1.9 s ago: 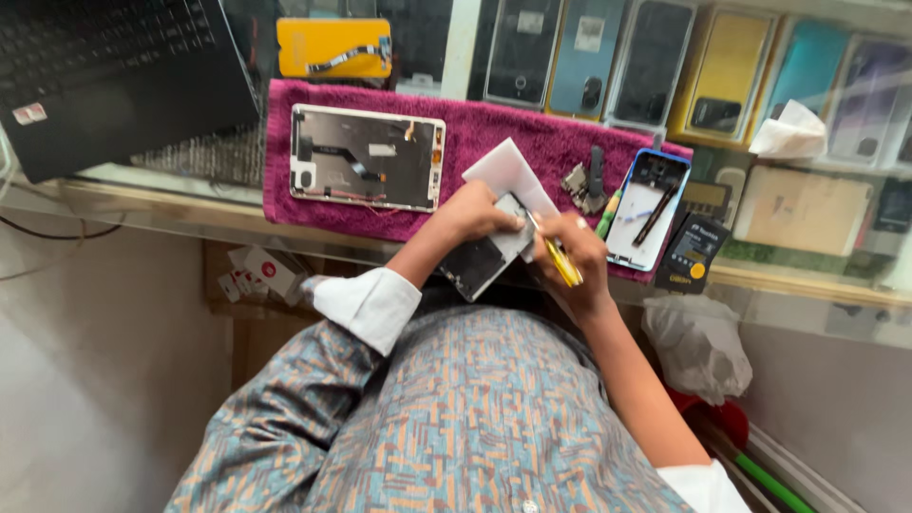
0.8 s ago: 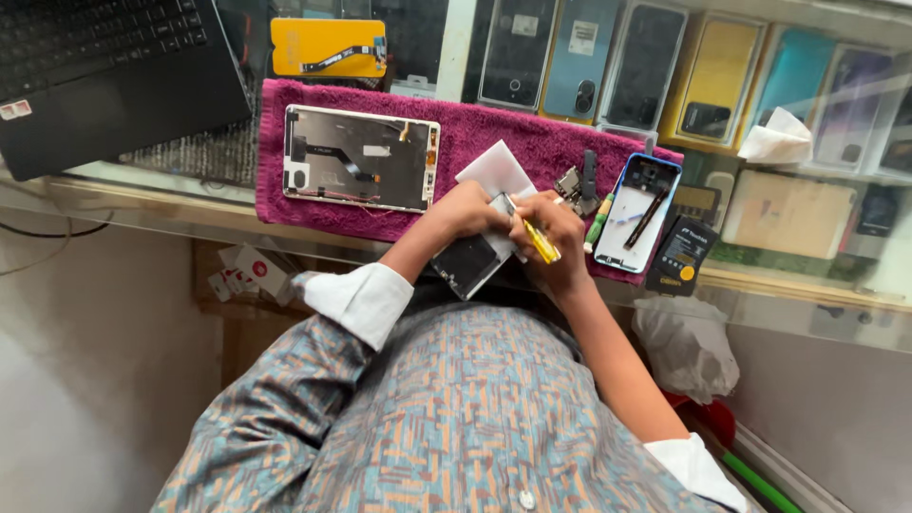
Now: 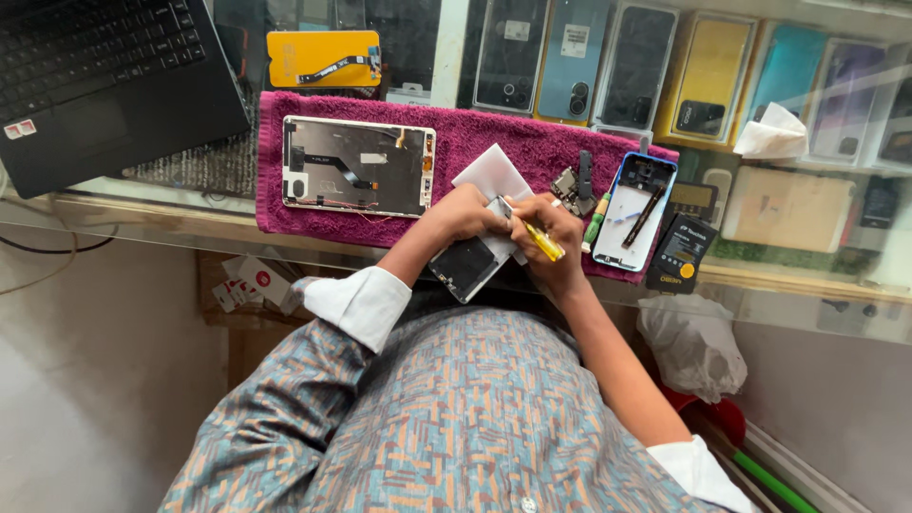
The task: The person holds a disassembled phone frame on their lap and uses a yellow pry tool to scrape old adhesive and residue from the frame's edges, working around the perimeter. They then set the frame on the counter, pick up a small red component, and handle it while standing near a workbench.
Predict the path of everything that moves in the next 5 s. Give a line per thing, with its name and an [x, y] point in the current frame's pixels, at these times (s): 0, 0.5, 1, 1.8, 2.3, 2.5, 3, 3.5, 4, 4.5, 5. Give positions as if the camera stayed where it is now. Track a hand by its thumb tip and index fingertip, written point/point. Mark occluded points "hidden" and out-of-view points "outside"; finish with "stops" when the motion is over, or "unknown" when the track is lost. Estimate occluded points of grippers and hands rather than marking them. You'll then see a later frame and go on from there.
yellow-handled screwdriver pry tool: [536, 237] [534, 242] [530, 244] [531, 244] [532, 245] [528, 246] stops

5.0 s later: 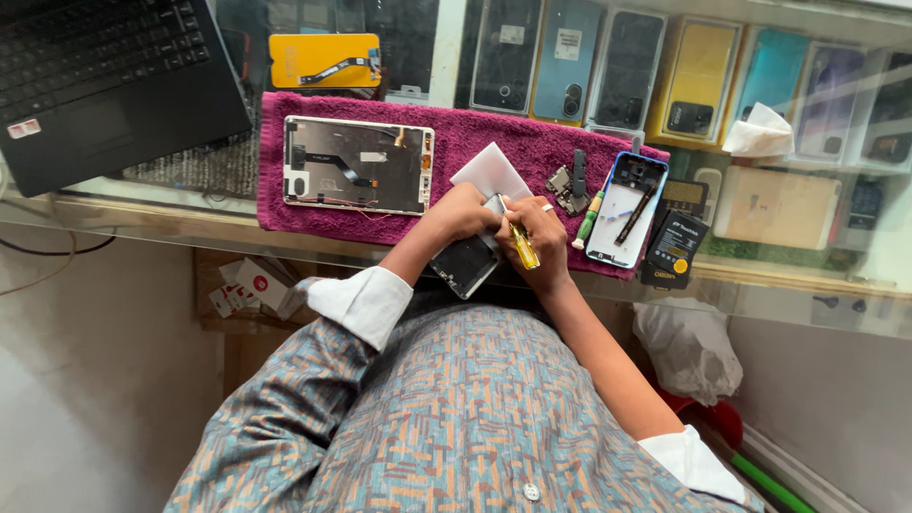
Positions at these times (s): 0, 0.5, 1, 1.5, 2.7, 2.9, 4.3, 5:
disassembled black and silver phone frame: [472, 252] [471, 251] [471, 252] [463, 257] [459, 287] [459, 295] [467, 327] [459, 310]
yellow-handled screwdriver pry tool: [520, 242] [520, 240] [524, 242] [546, 168] [511, 176] stops
left hand: [499, 222]/[488, 225] [497, 220]/[486, 225] [500, 221]/[487, 224] [492, 235]/[484, 235] [488, 258]/[484, 259] [488, 262]/[485, 263] [509, 306]/[512, 305] [493, 284]/[503, 285]
right hand: [503, 218]/[509, 215] [503, 220]/[509, 217] [503, 222]/[505, 218] [519, 171]/[542, 186] [504, 206]/[505, 208] [490, 235]/[491, 232] [506, 267]/[508, 269] [542, 252]/[551, 264]

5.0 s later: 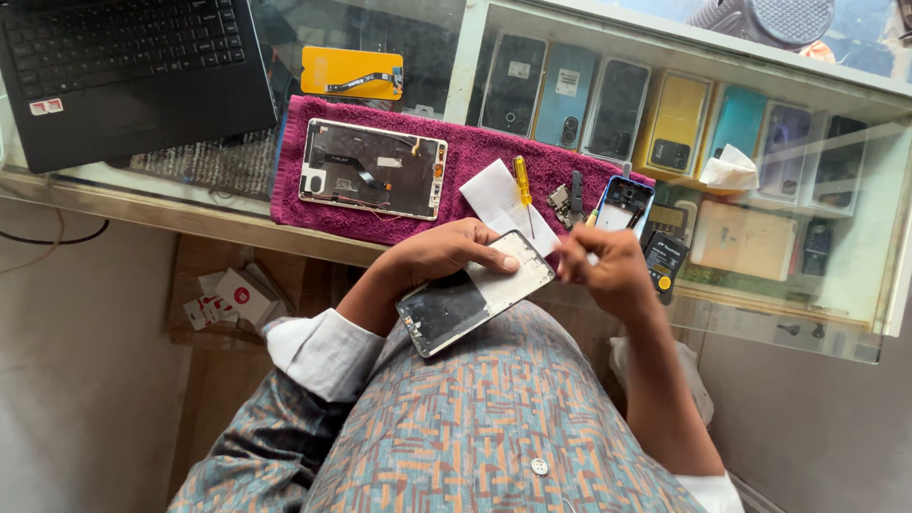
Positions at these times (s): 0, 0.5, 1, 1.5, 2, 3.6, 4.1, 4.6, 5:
disassembled black and silver phone frame: [476, 294] [482, 282] [476, 287] [479, 289] [474, 284] [472, 267] [467, 268] [476, 274] [489, 294]
left hand: [511, 267]/[517, 273] [517, 251]/[509, 259] [516, 249]/[502, 253] [518, 249]/[502, 251] [511, 242]/[489, 249] [500, 223]/[501, 231] [492, 223]/[496, 232] [497, 221]/[504, 230] [502, 244]/[515, 254]
right hand: [556, 242]/[562, 256] [524, 213]/[528, 223] [520, 213]/[518, 214] [527, 218]/[523, 212] [525, 216]/[518, 207] [651, 277]/[639, 278] unknown

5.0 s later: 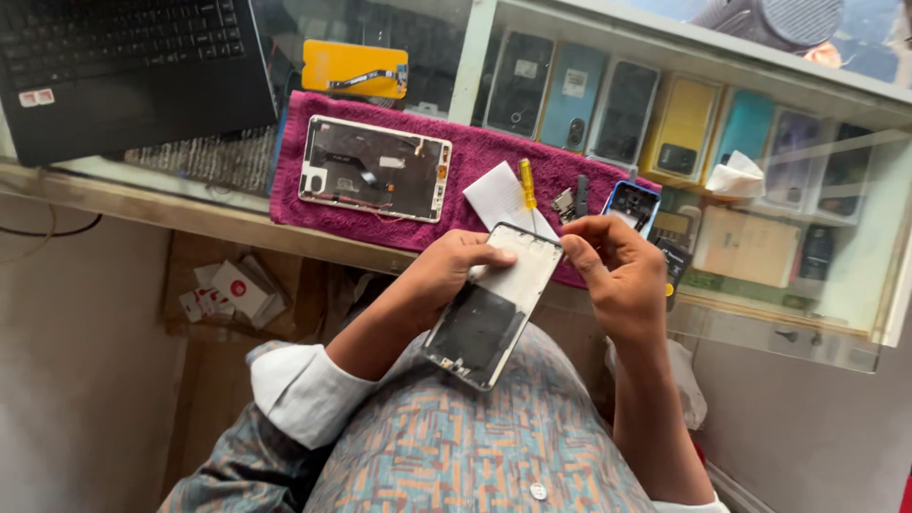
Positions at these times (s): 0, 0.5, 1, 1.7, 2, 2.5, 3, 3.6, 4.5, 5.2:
disassembled black and silver phone frame: [493, 306] [497, 314] [498, 324] [497, 319] [499, 318] [502, 314] [504, 308] [507, 307] [504, 311] [501, 313]
left hand: [509, 256]/[520, 266] [518, 265]/[527, 271] [520, 278]/[526, 288] [517, 277]/[522, 286] [518, 276]/[523, 286] [522, 270]/[519, 282] [524, 263]/[519, 274] [531, 262]/[521, 276] [531, 267]/[531, 280] [526, 266]/[528, 279]
right hand: [571, 236]/[571, 230] [560, 248]/[545, 248] [526, 226]/[535, 250] [519, 250]/[523, 262] [523, 246]/[525, 249] [538, 243]/[533, 230] [541, 234]/[535, 223] [537, 224]/[534, 222] [560, 256]/[558, 252] [548, 246]/[560, 251]

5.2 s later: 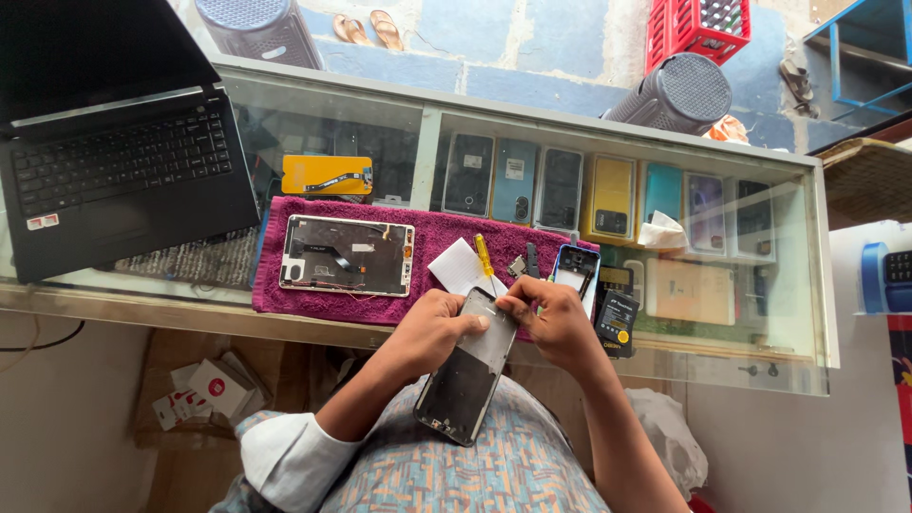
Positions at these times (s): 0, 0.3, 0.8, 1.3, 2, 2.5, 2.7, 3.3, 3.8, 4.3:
disassembled black and silver phone frame: [467, 366] [469, 369] [473, 365] [468, 356] [478, 361] [462, 346] [453, 337] stops
yellow-handled screwdriver pry tool: [484, 259] [484, 259] [484, 259] [484, 259] [484, 259] [484, 259] [486, 249] [548, 299] [528, 321] [519, 333]
left hand: [484, 321]/[488, 333] [487, 324]/[490, 335] [493, 323]/[493, 335] [474, 310]/[485, 321] [490, 313]/[499, 325] [471, 306]/[483, 313] [462, 305]/[471, 308] stops
right hand: [501, 301]/[512, 305] [515, 315]/[513, 308] [533, 302]/[532, 298] [542, 297]/[551, 300] [559, 283]/[549, 298] [490, 268]/[504, 250] [475, 252]/[496, 243] [545, 290]/[558, 296] [519, 309]/[526, 307] [506, 313]/[503, 306]

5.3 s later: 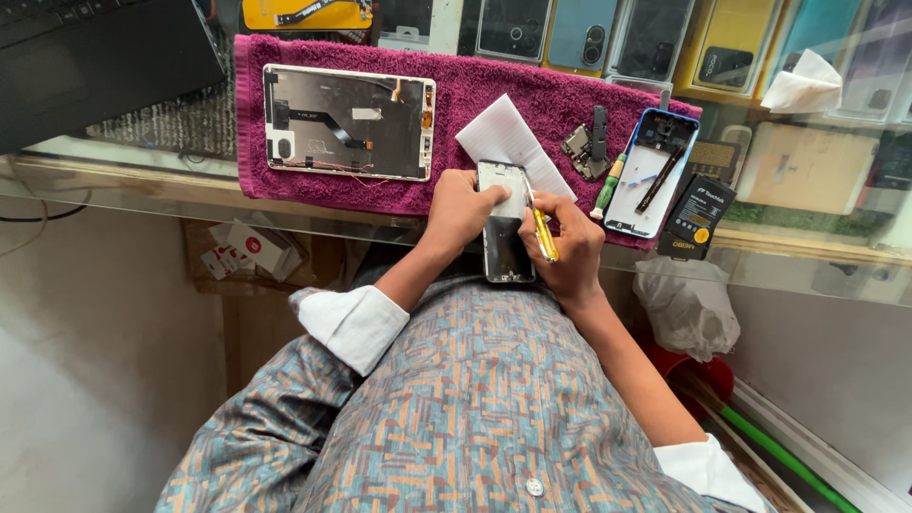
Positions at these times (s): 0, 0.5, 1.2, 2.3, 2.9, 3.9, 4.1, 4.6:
disassembled black and silver phone frame: [506, 222] [506, 223] [503, 223] [484, 223] [478, 243] stops
yellow-handled screwdriver pry tool: [542, 228] [536, 220] [547, 217] [560, 234] [561, 263] [564, 257] [569, 267] [562, 259]
left hand: [505, 190]/[504, 190] [506, 192]/[504, 191] [503, 193]/[503, 192] [497, 193]/[494, 198] [496, 217]/[490, 225] stops
right hand: [525, 211]/[539, 201] [520, 204]/[535, 195] [529, 204]/[541, 199] [542, 217]/[549, 210] [542, 244]/[547, 236] [544, 240]/[550, 236] [549, 247]/[554, 242] [543, 242]/[548, 236]

